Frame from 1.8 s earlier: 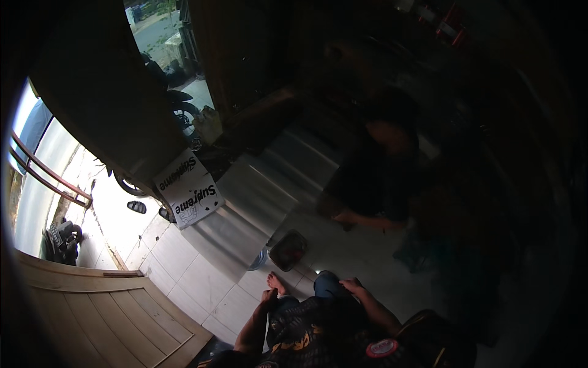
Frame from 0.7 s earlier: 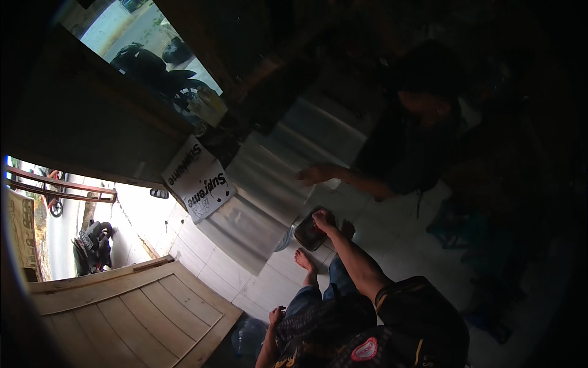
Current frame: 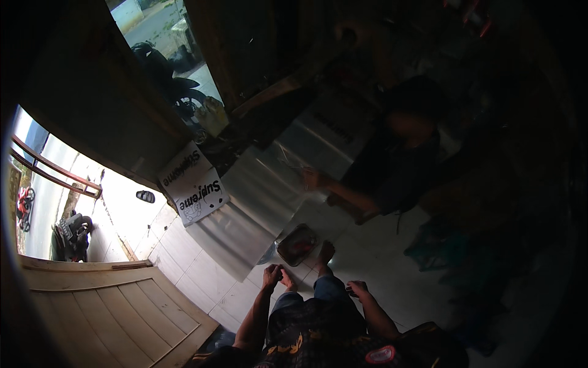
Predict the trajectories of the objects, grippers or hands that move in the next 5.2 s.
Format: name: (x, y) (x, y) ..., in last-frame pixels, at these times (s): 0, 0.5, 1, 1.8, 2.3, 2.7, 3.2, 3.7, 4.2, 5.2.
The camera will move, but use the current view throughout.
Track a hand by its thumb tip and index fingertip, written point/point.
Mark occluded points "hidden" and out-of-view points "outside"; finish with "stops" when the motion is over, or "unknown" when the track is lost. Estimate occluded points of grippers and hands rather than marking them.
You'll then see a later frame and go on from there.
clear plastic sheet with Supreme print: hidden hidden (324, 136) (324, 136) (272, 211) (264, 217) (244, 217) (278, 237) (384, 283) (478, 350)
left hand: (279, 265)/(281, 267) (262, 208)/(271, 207) (287, 171)/(275, 164) (252, 193)/(268, 189) (246, 204)/(252, 201) (238, 213)/(245, 208) (240, 254)/(243, 248) (260, 298)/(257, 290) (291, 318)/(291, 308) (511, 311)/(514, 307)
right hand: (348, 283)/(347, 284) (353, 287)/(351, 290) (366, 291)/(365, 294) (357, 293)/(356, 296) (352, 299)/(352, 302) (271, 258)/(275, 252) (232, 245)/(244, 234) (283, 260)/(296, 257) (426, 305)/(421, 312) unknown

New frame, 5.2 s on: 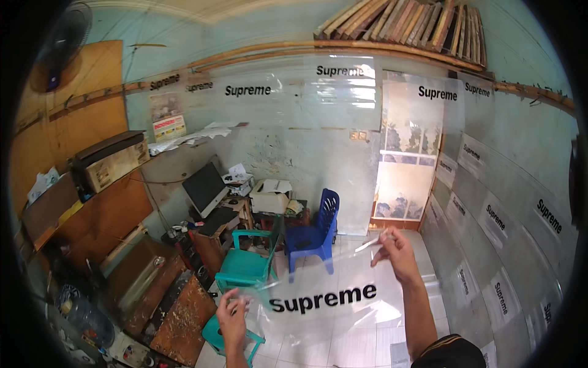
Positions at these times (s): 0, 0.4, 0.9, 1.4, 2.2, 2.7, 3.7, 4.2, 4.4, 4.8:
clear plastic sheet with Supreme print: (323, 304) (341, 218) (359, 166) (352, 86) (354, 9) (357, 19) (348, 63) (342, 62) (342, 61) (340, 57)
left hand: (244, 299)/(238, 292) (266, 205)/(274, 211) (300, 149)/(309, 154) (298, 49)/(309, 48) outside (302, 5)/(293, 2) (302, 25)/(297, 34) (292, 27)/(288, 37) (295, 33)/(287, 39) (289, 66)/(280, 68)
right hand: (381, 234)/(378, 237) (388, 158)/(386, 165) (399, 121)/(395, 125) (401, 45)/(395, 43) outside outside (392, 26)/(398, 23) (390, 32)/(400, 33) (391, 38)/(394, 41) (403, 62)/(405, 64)

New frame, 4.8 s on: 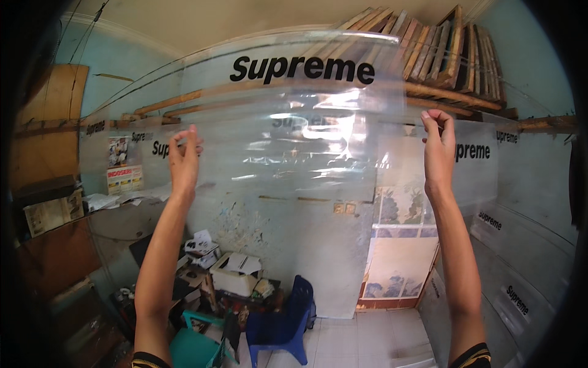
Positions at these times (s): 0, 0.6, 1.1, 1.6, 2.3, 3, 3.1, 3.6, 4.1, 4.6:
clear plastic sheet with Supreme print: (299, 106) (311, 115) (311, 112) (309, 112) (439, 164) stops
left hand: (196, 125)/(193, 129) (224, 148)/(226, 151) (224, 162)/(225, 162) (224, 156)/(223, 150) outside unknown
right hand: (423, 107)/(425, 111) (402, 120)/(399, 125) (400, 134)/(402, 124) (398, 139)/(402, 122) (353, 356)/(353, 355) unknown

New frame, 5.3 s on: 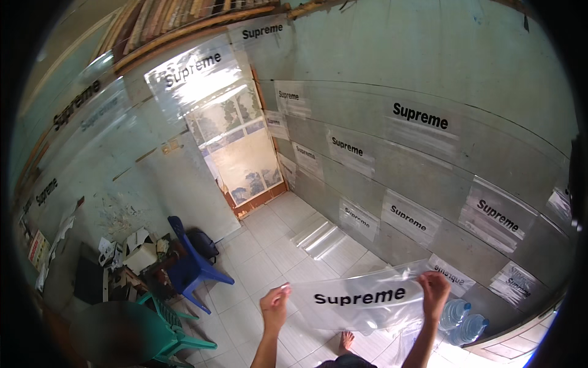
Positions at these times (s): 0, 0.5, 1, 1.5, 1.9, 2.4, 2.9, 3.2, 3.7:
clear plastic sheet with Supreme print: (360, 302) (306, 236) (281, 201) (293, 91) (278, 30) outside outside (259, 4) (269, 12)
left hand: (287, 291)/(287, 287) (216, 267)/(212, 262) (223, 227)/(217, 225) (235, 126)/(228, 123) (238, 5)/outside outside outside outside outside
right hand: (421, 277)/(424, 275) (336, 242)/(336, 238) (318, 202)/(313, 208) (327, 93)/(324, 97) (330, 0)/outside outside outside outside outside

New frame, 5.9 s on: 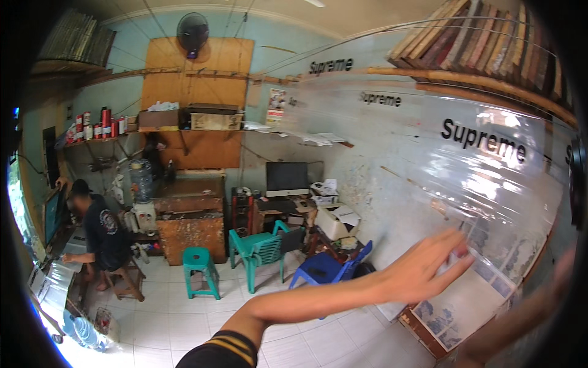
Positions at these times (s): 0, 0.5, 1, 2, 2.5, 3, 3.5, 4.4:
clear plastic sheet with Supreme print: hidden hidden hidden (62, 269) (62, 269) (55, 288) hidden hidden
left hand: (469, 261)/(462, 252) (242, 284)/(243, 283) (188, 360)/outside (106, 336)/(116, 344) (81, 320)/(87, 328) (71, 299)/(76, 306) unknown

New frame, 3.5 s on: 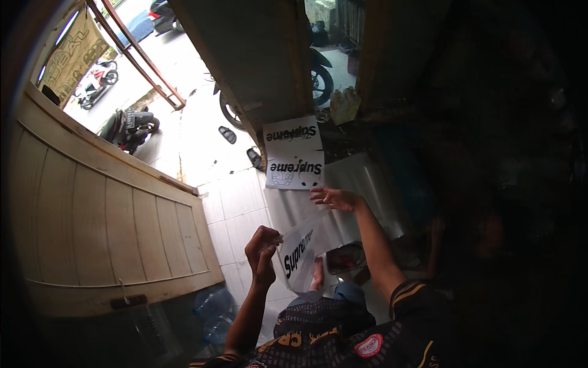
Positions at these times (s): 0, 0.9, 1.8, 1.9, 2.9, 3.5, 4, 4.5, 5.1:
clear plastic sheet with Supreme print: (305, 253) (272, 241) outside outside hidden hidden hidden hidden hidden
left hand: (273, 249)/(276, 240) (177, 247)/(175, 246) (475, 344)/(480, 337) (479, 346)/(483, 339) (506, 352)/(506, 350) (486, 358)/(484, 356) outside unknown
right hand: (322, 200)/(312, 193) (361, 205)/(363, 201) outside outside unknown

